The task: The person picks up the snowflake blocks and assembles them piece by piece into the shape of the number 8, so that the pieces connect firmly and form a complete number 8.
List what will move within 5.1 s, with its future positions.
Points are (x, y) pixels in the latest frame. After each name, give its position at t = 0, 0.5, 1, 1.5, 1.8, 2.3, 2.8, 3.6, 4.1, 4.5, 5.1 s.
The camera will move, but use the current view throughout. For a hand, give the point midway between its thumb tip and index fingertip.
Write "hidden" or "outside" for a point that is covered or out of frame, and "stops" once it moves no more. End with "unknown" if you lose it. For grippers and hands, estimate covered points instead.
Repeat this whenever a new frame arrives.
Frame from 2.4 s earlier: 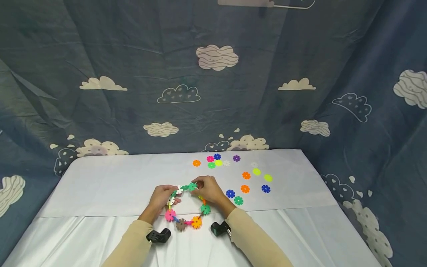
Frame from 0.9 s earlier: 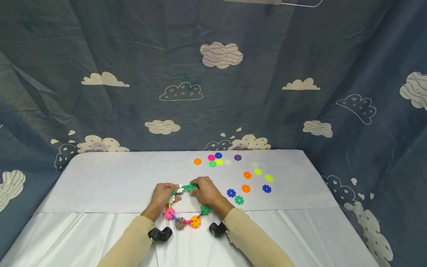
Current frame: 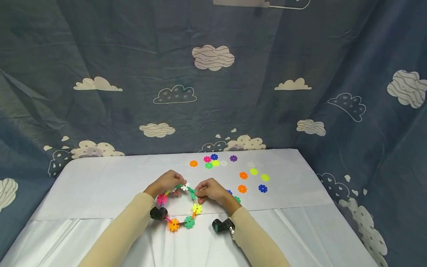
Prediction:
multicolored snowflake block ring: (179, 206) (180, 199) (178, 196) stops
light green snowflake block: (209, 165) (209, 165) (209, 165) (209, 165) (209, 165) (208, 165) (207, 169) (192, 172) (190, 174) (189, 175) hidden
left hand: (191, 184) (189, 174) (194, 183) stops
right hand: (201, 192) (203, 190) (202, 190) (202, 190) (203, 184) (214, 165) (213, 169) (198, 167) (194, 171) stops

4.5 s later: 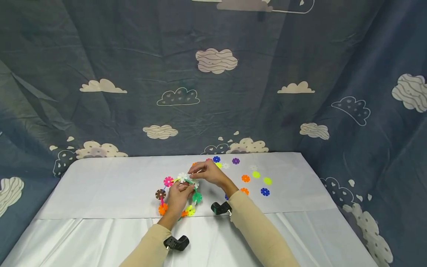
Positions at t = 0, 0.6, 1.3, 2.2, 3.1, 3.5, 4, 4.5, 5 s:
orange snowflake block: (245, 191) (245, 191) (245, 191) (245, 191) (243, 189) (211, 170) (190, 168) (189, 169) (189, 172)
right hand: (195, 174) (197, 175) (198, 177) (199, 174) (248, 188) (217, 168) (197, 165) (196, 167) (195, 170)

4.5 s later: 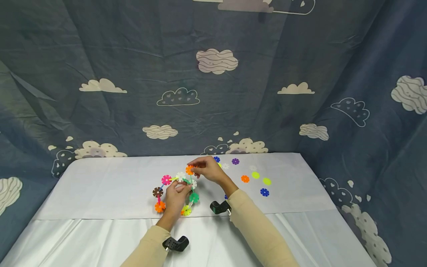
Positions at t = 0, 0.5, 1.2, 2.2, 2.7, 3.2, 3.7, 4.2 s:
yellow snowflake block: (220, 165) (220, 165) (220, 165) (220, 165) (218, 166) (216, 167) (195, 165) (189, 163)
left hand: (196, 183) (196, 184) (184, 176) (191, 174) stops
right hand: (196, 167) (195, 170) (196, 170) (195, 167) (224, 165) (223, 166) (203, 159) (196, 160)

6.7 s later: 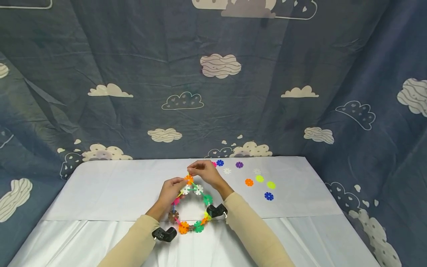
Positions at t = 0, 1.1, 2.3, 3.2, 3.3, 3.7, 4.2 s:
yellow snowflake block: (189, 173) (183, 177) hidden (181, 175) stops
white snowflake block: (228, 171) hidden (195, 165) (179, 168) stops
right hand: (195, 168) (213, 164) (203, 163) (187, 165) stops

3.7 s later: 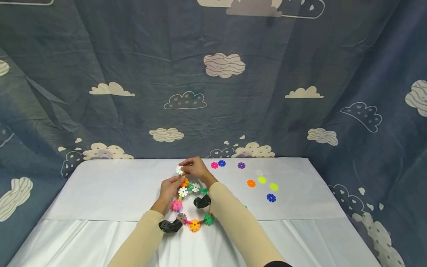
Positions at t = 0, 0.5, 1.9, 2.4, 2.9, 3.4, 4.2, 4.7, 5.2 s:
blue snowflake block: hidden hidden (235, 198) (219, 181) (194, 168) (184, 166) (180, 170) stops
left hand: (192, 176) (190, 176) (183, 175) stops
right hand: (187, 167) (187, 168) (238, 198) (224, 177) (200, 162) (190, 162) (186, 165) stops

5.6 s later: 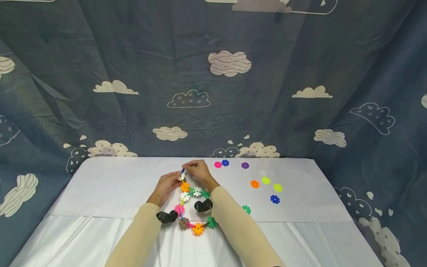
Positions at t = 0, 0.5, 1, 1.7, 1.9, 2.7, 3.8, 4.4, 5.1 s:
orange snowflake block: (185, 187) (183, 189) (183, 189) (183, 189) (182, 189) (182, 194) stops
white snowflake block: (181, 177) (179, 179) (179, 179) (179, 179) (179, 180) (177, 183) stops
blue snowflake block: (183, 171) (182, 171) (181, 171) (181, 172) (181, 172) (178, 177) stops
orange snowflake block: (204, 168) (204, 169) (203, 170) (186, 167) (185, 167) (181, 172) stops
pink snowflake block: (218, 165) (218, 165) (218, 165) (218, 165) (218, 165) (218, 165) (218, 166) (204, 168) (189, 169)
right hand: (190, 165) (210, 167) (209, 169) (194, 163) (193, 164) (189, 168) (224, 166) (211, 169) (196, 169)

